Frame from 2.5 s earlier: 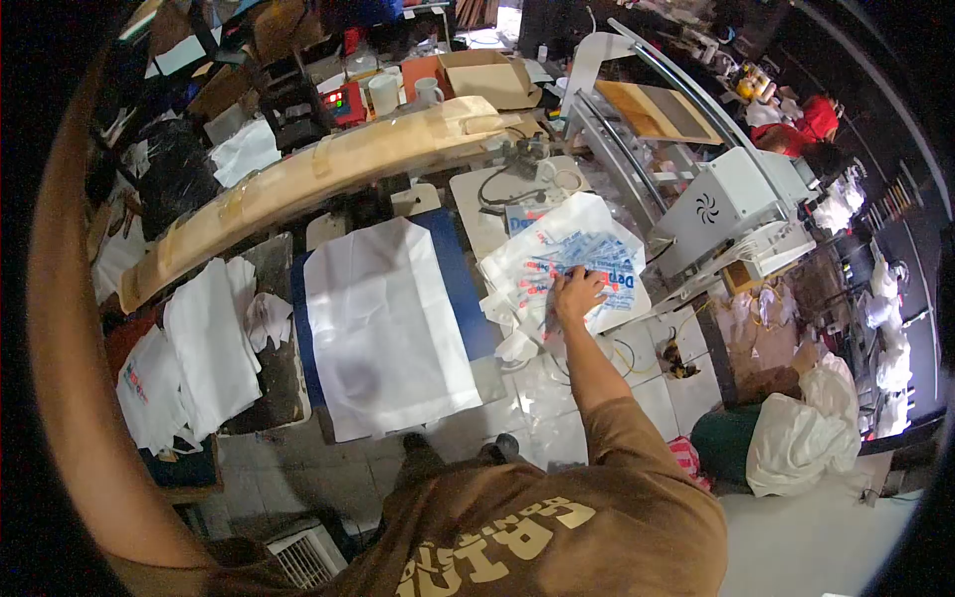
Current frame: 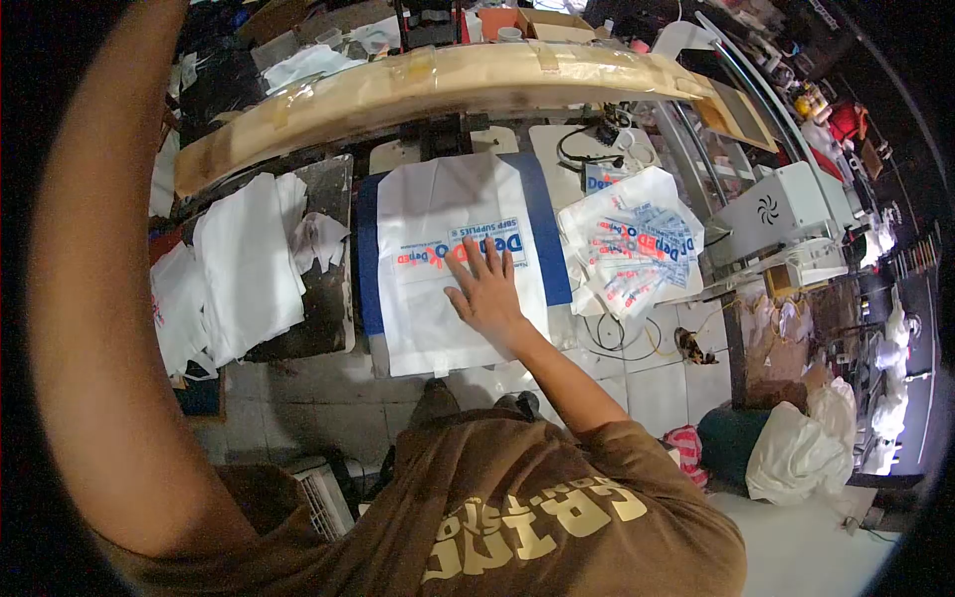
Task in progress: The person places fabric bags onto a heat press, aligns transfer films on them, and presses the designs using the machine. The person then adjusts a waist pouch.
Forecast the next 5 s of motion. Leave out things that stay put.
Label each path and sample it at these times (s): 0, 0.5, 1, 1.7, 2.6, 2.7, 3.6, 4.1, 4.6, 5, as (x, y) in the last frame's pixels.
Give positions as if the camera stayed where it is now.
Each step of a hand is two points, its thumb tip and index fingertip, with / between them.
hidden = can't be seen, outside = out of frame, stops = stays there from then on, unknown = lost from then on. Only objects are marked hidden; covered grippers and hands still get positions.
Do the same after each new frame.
heat press upper platen with lever handle: hidden hidden (510, 327) (441, 293) (421, 298) (420, 291) (426, 264) (448, 258) (460, 258) (456, 261)

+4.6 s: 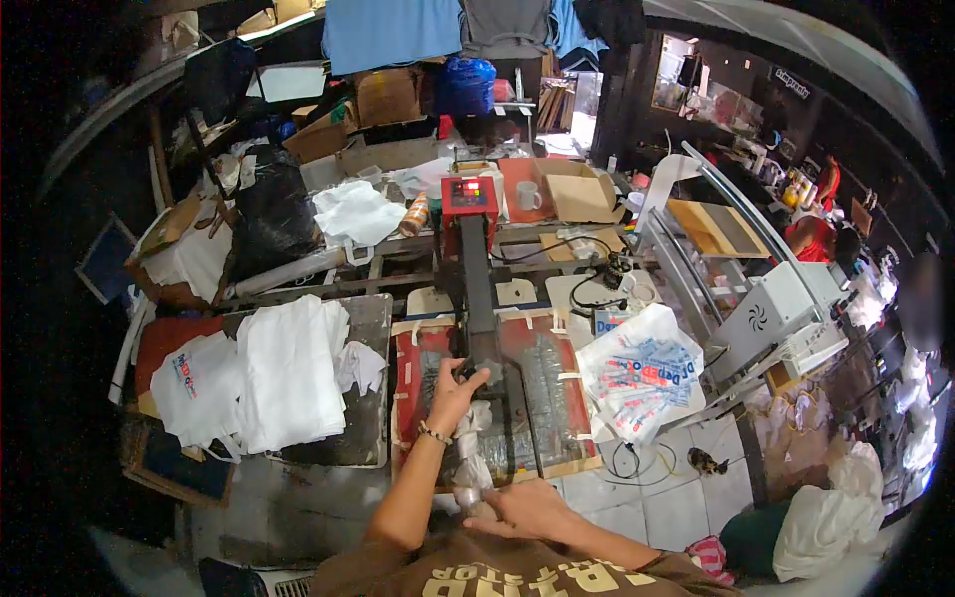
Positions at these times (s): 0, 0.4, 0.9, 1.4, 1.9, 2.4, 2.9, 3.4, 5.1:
left hand: (486, 368)/(465, 359) (456, 367)/(451, 360) (432, 396)/(428, 359) (433, 392)/(429, 361) (439, 377)/(429, 359) (485, 361)/(463, 349) (490, 367)/(465, 352) (492, 368)/(466, 352) unknown

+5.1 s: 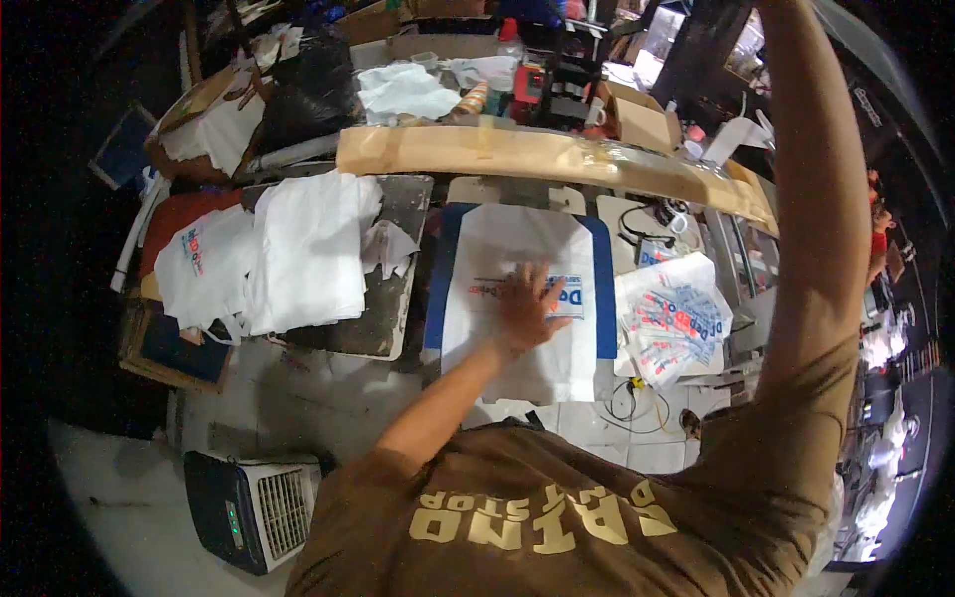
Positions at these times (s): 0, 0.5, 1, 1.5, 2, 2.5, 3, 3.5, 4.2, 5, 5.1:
heat press upper platen with lever handle: hidden (579, 157) (551, 144) (549, 125) stops
white fabric tote bag: (519, 306) (519, 306) (519, 306) (525, 302) (449, 291) (303, 266) (198, 221) (212, 258) stops
white fabric tote bag: (309, 251) (309, 251) (309, 251) (309, 251) (309, 251) (309, 251) (309, 251) (304, 246) (434, 313) (522, 301) (522, 300)
clear transfer film with blue and red logo: (525, 293) (525, 293) (525, 293) (527, 296) (444, 275) (319, 242) (201, 212) (211, 232) stops

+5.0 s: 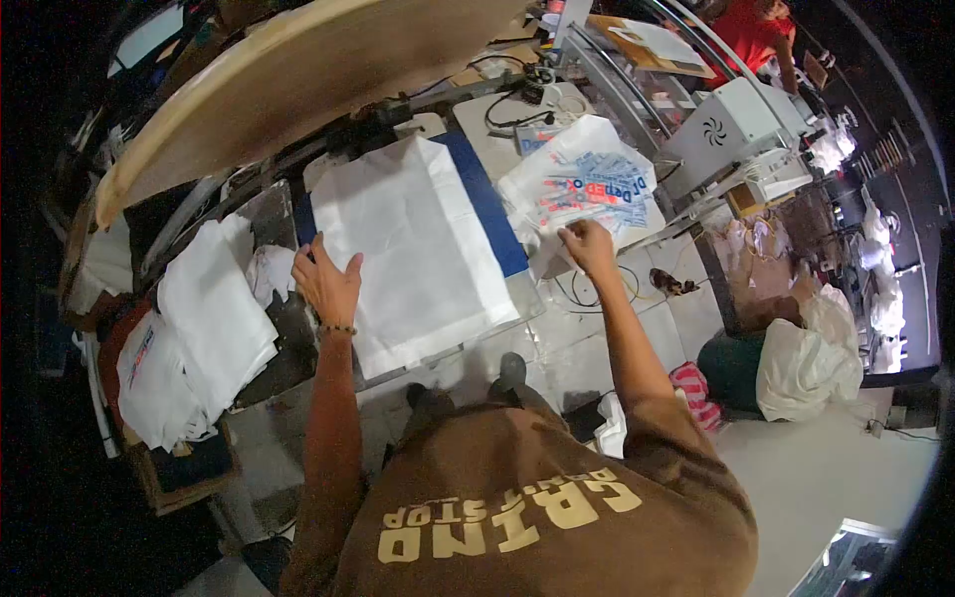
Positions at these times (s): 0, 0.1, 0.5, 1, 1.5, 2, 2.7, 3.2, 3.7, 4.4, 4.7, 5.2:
heat press upper platen with lever handle: (306, 82) (306, 82) (306, 82) (306, 82) (306, 82) (333, 120) (404, 218) (472, 253) (478, 255) (461, 260) (474, 263) (470, 249)
clear transfer film with blue and red logo: (597, 190) (597, 190) (592, 192) (474, 187) (396, 239) hidden hidden hidden hidden hidden hidden hidden
left hand: (359, 250)/(323, 235) (379, 257)/(346, 234) (435, 280)/(408, 242) (396, 247)/(373, 221) (351, 246)/(335, 225) unknown
right hand: (561, 230)/(571, 228) (560, 219)/(569, 209) (566, 203)/(576, 185) (474, 220)/(464, 205) (400, 278)/(396, 242) unknown

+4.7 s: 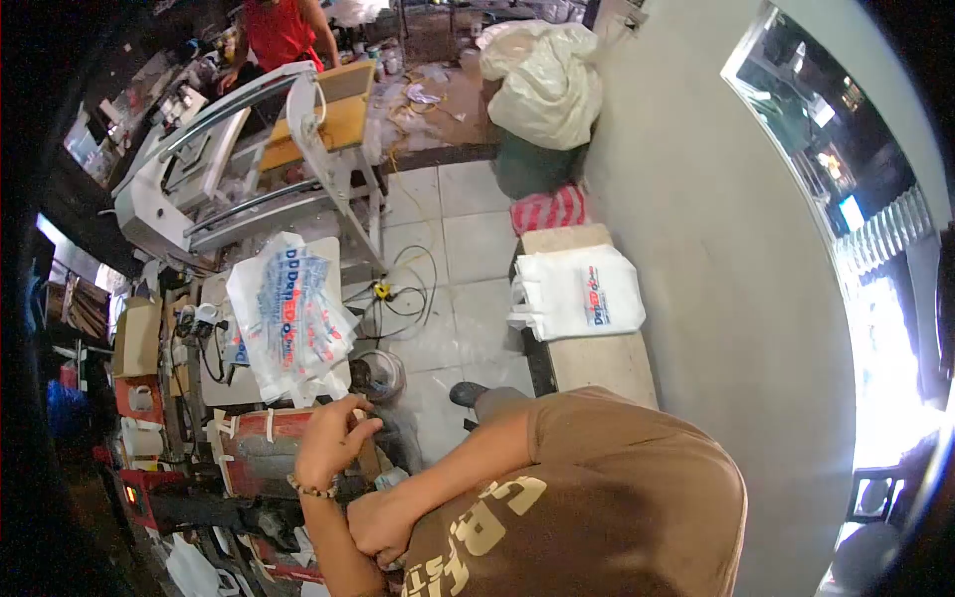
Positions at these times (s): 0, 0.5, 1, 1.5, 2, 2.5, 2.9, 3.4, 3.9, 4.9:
heat press upper platen with lever handle: (291, 485) (282, 486) (283, 495) (277, 496) (275, 496) (282, 488) (275, 499) (270, 502) stops
left hand: (380, 423)/(365, 407) (376, 419)/(362, 405) (368, 418)/(354, 401) (373, 408)/(352, 376) (364, 411)/(339, 370) (333, 389)/(298, 351) (338, 398)/(320, 376) (357, 411)/(339, 387) (356, 416)/(339, 391) (364, 418)/(348, 395)

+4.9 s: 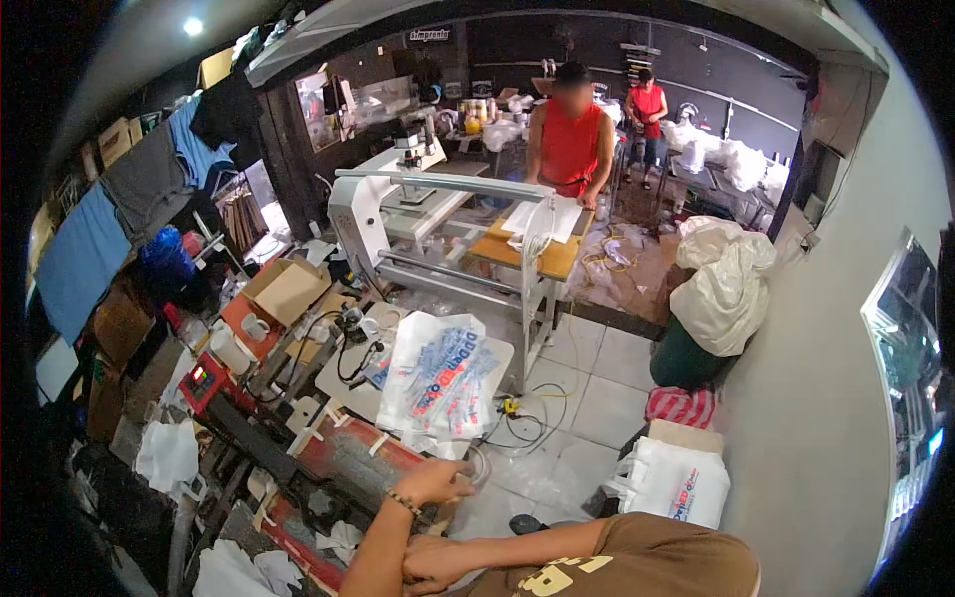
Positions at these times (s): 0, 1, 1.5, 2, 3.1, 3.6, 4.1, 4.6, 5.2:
heat press upper platen with lever handle: (343, 496) (351, 502) hidden hidden (202, 448) stops
white fabric tote bag: (231, 575) (231, 575) (231, 575) (231, 575) outside (332, 575) (355, 515) (374, 511) (346, 514)
left hand: (473, 489)/(469, 466) (292, 488)/(275, 491) unknown
right hand: (414, 593)/(427, 574) outside/(407, 587) unknown

